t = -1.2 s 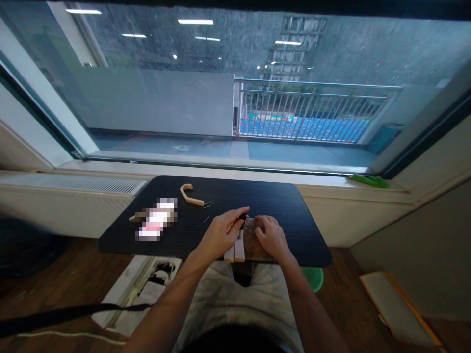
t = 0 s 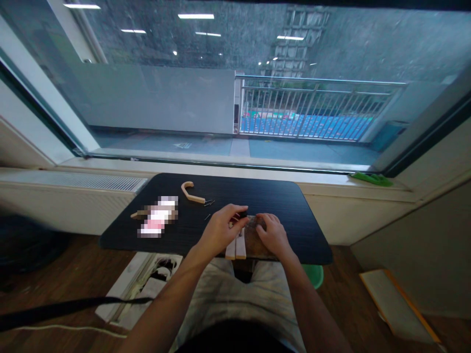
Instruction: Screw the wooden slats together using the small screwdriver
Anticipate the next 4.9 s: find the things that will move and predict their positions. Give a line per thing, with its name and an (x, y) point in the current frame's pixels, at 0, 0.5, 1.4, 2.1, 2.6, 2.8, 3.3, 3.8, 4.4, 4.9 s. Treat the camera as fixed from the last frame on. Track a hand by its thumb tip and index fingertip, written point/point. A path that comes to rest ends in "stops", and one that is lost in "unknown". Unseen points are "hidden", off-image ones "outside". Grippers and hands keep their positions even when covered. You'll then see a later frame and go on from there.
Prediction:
left hand: (246, 219)/(248, 210) (247, 219)/(250, 210) (244, 219)/(251, 209) (246, 219)/(249, 210) (247, 220)/(253, 210) (246, 219)/(253, 209) (245, 218)/(252, 208) (244, 219)/(253, 209) stops

